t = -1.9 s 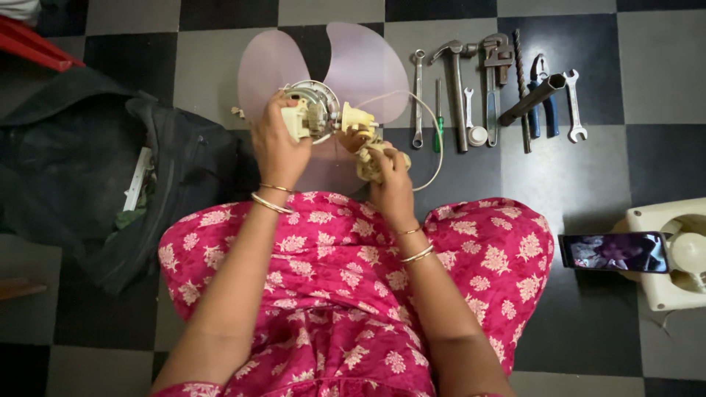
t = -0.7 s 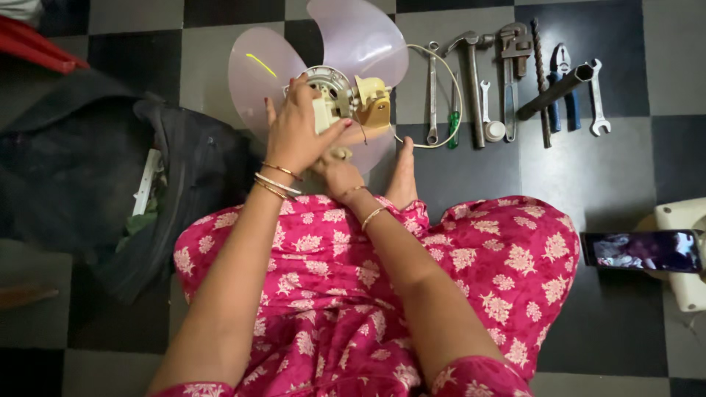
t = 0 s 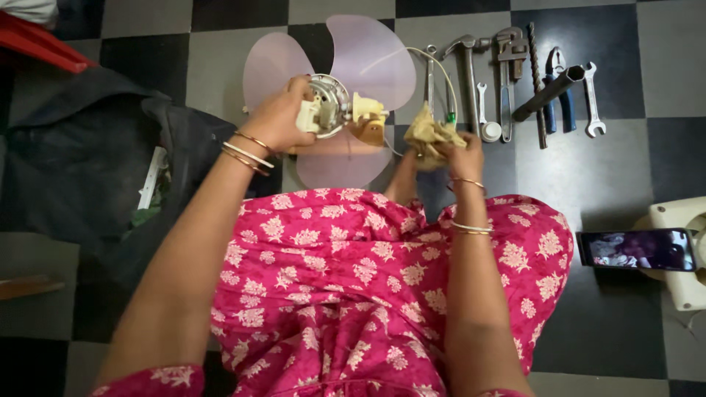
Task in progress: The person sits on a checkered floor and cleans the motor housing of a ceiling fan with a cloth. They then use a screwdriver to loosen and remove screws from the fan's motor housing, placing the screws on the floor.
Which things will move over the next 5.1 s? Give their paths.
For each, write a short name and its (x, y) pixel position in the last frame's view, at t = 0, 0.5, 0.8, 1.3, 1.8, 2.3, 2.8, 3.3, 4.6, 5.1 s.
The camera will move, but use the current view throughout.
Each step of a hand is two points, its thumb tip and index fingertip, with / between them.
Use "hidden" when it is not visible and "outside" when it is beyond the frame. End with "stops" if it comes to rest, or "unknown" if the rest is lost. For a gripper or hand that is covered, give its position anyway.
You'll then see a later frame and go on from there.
fan motor with pink blades: (324, 107) (315, 113) (313, 108) (316, 108) (305, 119) stops
yellow cloth: (431, 139) (468, 186) (452, 162) stops
left hand: (313, 137)/(308, 95) (281, 138)/(298, 83) (287, 131)/(294, 76) (290, 128)/(292, 89) (299, 143)/(282, 126) (298, 145)/(293, 116) (289, 146)/(310, 117) (282, 145)/(302, 123) (289, 141)/(320, 100) (283, 146)/(315, 110)
right hand: (441, 143)/(455, 134) (424, 158)/(431, 140) (323, 178)/(308, 164) (317, 146)/(314, 137) (320, 137)/(326, 125) (318, 137)/(322, 126) (318, 138)/(321, 128) (317, 140)/(320, 129) stops

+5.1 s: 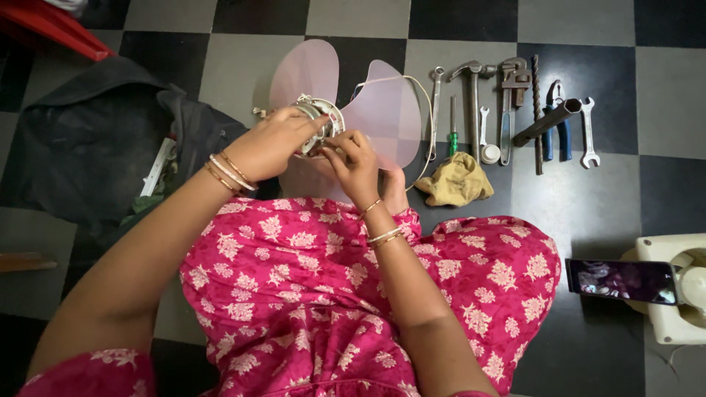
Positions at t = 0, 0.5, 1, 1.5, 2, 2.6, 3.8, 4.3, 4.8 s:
left hand: (294, 150)/(329, 118) (301, 151)/(326, 114) (303, 148)/(327, 108) (306, 148)/(323, 122) (296, 142)/(326, 126) (299, 153)/(316, 135) (320, 140)/(272, 114) stops
right hand: (326, 150)/(328, 140) (322, 152)/(323, 142) (325, 148)/(326, 140) (328, 148)/(327, 140) (324, 149)/(324, 141) (319, 151)/(325, 145) (361, 156)/(364, 154) (363, 152)/(368, 141) (343, 155)/(342, 148)

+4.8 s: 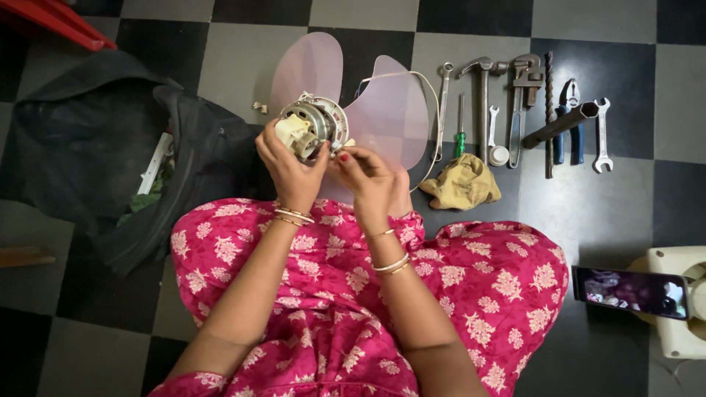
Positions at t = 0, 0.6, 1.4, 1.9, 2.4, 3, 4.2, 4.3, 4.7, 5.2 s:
green-handled screwdriver: (460, 130) (460, 130) (460, 130) (460, 130) (462, 125) (442, 76) (377, 182) (374, 182) (372, 181) (363, 174)
right hand: (347, 159)/(346, 151) (320, 151)/(325, 146) (324, 151)/(333, 136) (383, 147)/(422, 114) (456, 148)/(465, 139) (453, 108)/(454, 89) (381, 192)/(386, 179) (380, 192)/(385, 179) (378, 192)/(383, 178) (380, 192)/(382, 185)

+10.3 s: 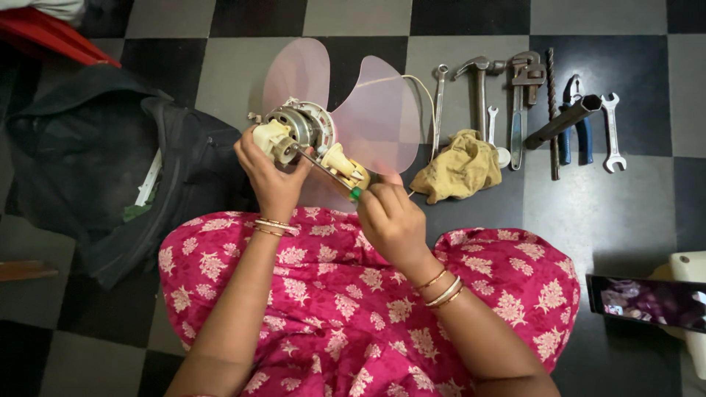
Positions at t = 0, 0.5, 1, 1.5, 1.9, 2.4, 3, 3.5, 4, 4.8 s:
right hand: (364, 199)/(366, 194) (356, 197)/(361, 198) (363, 200)/(360, 189) (362, 203)/(370, 199) (356, 198)/(358, 193) (368, 196)/(370, 190) (361, 202)/(371, 188) (355, 202)/(352, 188) (356, 206)/(363, 197) (356, 186)/(358, 195)

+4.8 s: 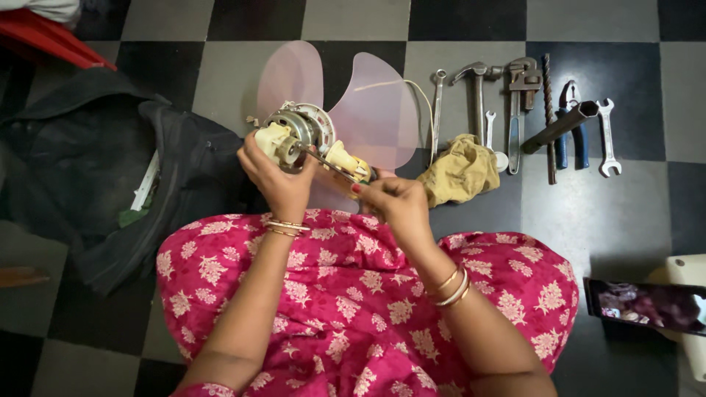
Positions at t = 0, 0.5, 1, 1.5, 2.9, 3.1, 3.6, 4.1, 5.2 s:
fan motor with pink blades: (300, 132) (310, 133) (304, 133) (301, 126) (333, 131) (337, 130) (327, 113) (333, 127) (329, 128)
green-handled screwdriver: (345, 174) (361, 182) (353, 169) (358, 154) (396, 133) (392, 138) (368, 77) (393, 105) (346, 94)
left hand: (311, 153)/(257, 130) (317, 156)/(259, 114) (312, 156)/(287, 131) (303, 161)/(289, 113) (343, 172)/(305, 85) (350, 165)/(321, 94) (355, 133)/(305, 92) (352, 145)/(308, 100) (353, 151)/(304, 107)
right hand: (360, 189)/(361, 198) (370, 197)/(373, 181) (381, 188)/(368, 164) (381, 159)/(379, 153) (380, 133)/(373, 127) (373, 137)/(369, 122) (347, 96)/(346, 84) (375, 114)/(386, 101) (321, 98)/(348, 84)

